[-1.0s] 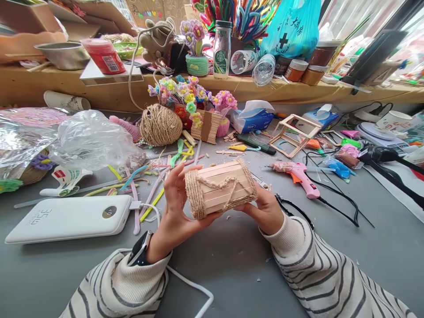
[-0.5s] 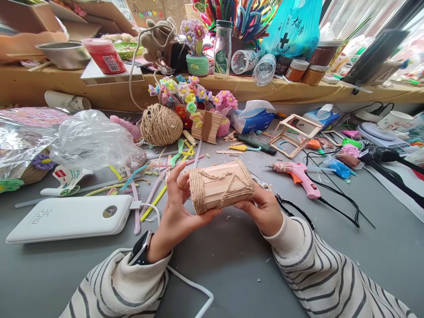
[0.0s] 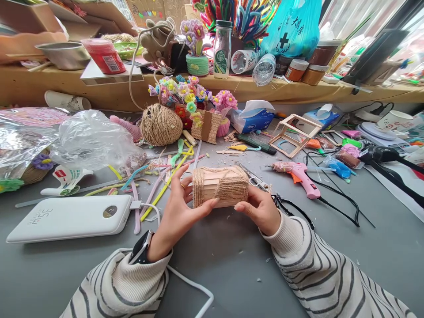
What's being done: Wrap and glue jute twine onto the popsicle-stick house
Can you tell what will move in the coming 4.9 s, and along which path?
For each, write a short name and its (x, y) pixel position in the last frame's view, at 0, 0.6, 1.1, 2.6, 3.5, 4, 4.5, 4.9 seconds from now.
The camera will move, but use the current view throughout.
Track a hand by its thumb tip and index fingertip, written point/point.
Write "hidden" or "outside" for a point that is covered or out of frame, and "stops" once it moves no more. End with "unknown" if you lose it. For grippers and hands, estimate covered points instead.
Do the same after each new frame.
small silver scissors: (258, 182) (258, 182) (258, 182) (258, 182) (258, 182) (253, 178) (263, 168) (241, 207)
left hand: (217, 199)/(191, 166) (213, 189)/(192, 169) (213, 191)/(196, 169) (211, 194)/(189, 166) (206, 195)/(205, 192) stops
right hand: (232, 205)/(226, 195) (239, 190)/(245, 205) (241, 187)/(249, 203) (246, 183)/(246, 198) (269, 167)/(269, 181) (252, 186)/(253, 187) (256, 182)/(259, 188) (232, 217)/(233, 236)

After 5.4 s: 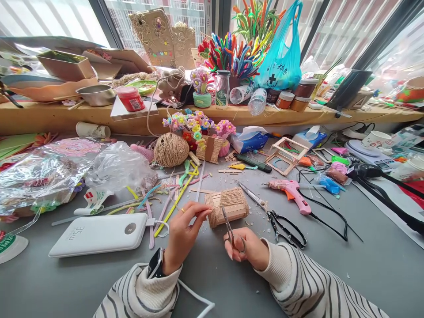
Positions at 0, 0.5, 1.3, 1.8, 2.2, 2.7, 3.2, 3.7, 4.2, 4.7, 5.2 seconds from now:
right hand: (237, 236)/(231, 256) (237, 231)/(228, 257) (236, 229)/(228, 252) (234, 226)/(227, 251) (222, 229)/(225, 248) (220, 232)/(230, 248) (214, 236)/(228, 245) (213, 236)/(228, 245) (215, 234)/(231, 251) (216, 232)/(231, 248) (217, 259)/(231, 261)

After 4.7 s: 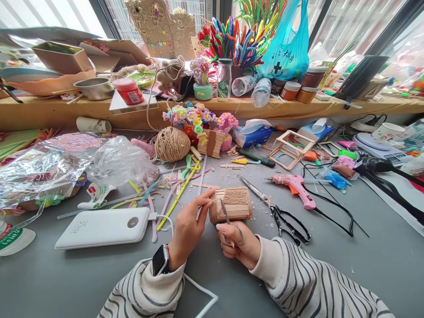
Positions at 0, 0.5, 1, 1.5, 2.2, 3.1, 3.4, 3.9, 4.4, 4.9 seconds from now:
small silver scissors: (228, 222) (233, 230) (268, 199) (277, 186) (276, 187) (265, 187) (257, 188) (255, 186) stops
strand of jute twine: hidden hidden hidden hidden hidden hidden (190, 194) (237, 219) (234, 214) (204, 258)
left hand: (209, 205)/(213, 202) (207, 204)/(211, 202) (204, 203)/(207, 201) (184, 189)/(185, 190) (185, 189)/(185, 190) (195, 193)/(193, 188) (194, 198)/(193, 195) (225, 225)/(234, 222) (217, 220)/(222, 215) (186, 175)/(186, 163)
right hand: (218, 226)/(233, 242) (219, 253)/(233, 255) (260, 213)/(258, 222) (257, 191)/(262, 195) (257, 189)/(261, 193) (263, 190)/(262, 191) (264, 185)/(262, 186) (241, 226)/(238, 216) (250, 211)/(248, 216) (225, 267)/(226, 265)

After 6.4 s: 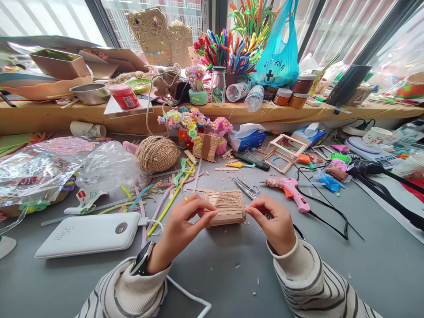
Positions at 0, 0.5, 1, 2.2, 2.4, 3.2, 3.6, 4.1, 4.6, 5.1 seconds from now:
left hand: (214, 210)/(215, 212) (209, 209)/(214, 208) (210, 210)/(214, 209) (206, 211)/(210, 208) (206, 211)/(210, 209) (219, 225)/(228, 215) (218, 225)/(227, 211) (217, 224)/(229, 210) (218, 222)/(230, 206) (219, 222)/(232, 206)
right hand: (246, 206)/(248, 213) (241, 207)/(243, 212) (239, 205)/(245, 206) (235, 208)/(234, 208) (236, 205)/(236, 209) (235, 205)/(235, 210) (236, 203)/(236, 210) (234, 202)/(236, 211) (234, 200)/(234, 210) (232, 201)/(238, 211)

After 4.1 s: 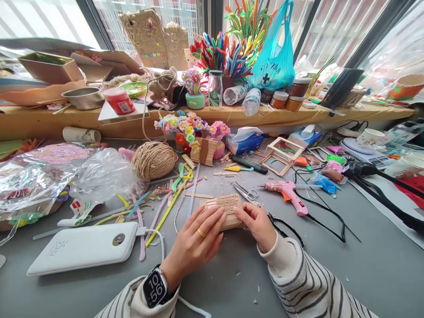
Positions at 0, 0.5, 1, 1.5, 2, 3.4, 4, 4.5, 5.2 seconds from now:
pink hot glue gun: (287, 192) (287, 192) (287, 192) (287, 192) (284, 189) (280, 181) (266, 193) (257, 198) (257, 199)
strand of jute twine: (229, 212) (230, 213) (230, 210) (225, 210) (176, 212) stops
left hand: (216, 232)/(229, 217) (218, 230)/(230, 214) (219, 230)/(232, 214) (211, 221)/(220, 211) (212, 224)/(218, 222) (197, 211)/(194, 192) (216, 227)/(196, 191) stops
right hand: (234, 209)/(236, 218) (233, 207)/(234, 217) (232, 208)/(238, 218) (232, 207)/(235, 216) (280, 187)/(290, 190) (272, 188)/(280, 190) (258, 200)/(266, 197) (253, 203)/(258, 195) (257, 205)/(258, 199)

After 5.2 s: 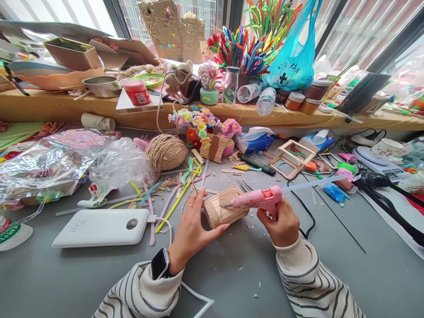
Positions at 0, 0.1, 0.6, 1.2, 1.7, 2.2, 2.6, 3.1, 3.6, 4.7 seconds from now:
pink hot glue gun: (265, 199) (266, 198) (268, 199) (270, 199) (272, 199) (274, 198) (274, 198) (277, 198) (278, 197) (281, 196)
right hand: (264, 205)/(265, 199) (265, 205)/(265, 196) (265, 205)/(267, 197) (268, 203)/(270, 200) (268, 203)/(272, 195) (270, 202)/(274, 193) (272, 202)/(275, 192) (274, 202)/(277, 194) (276, 201)/(279, 192) (279, 199)/(281, 196)

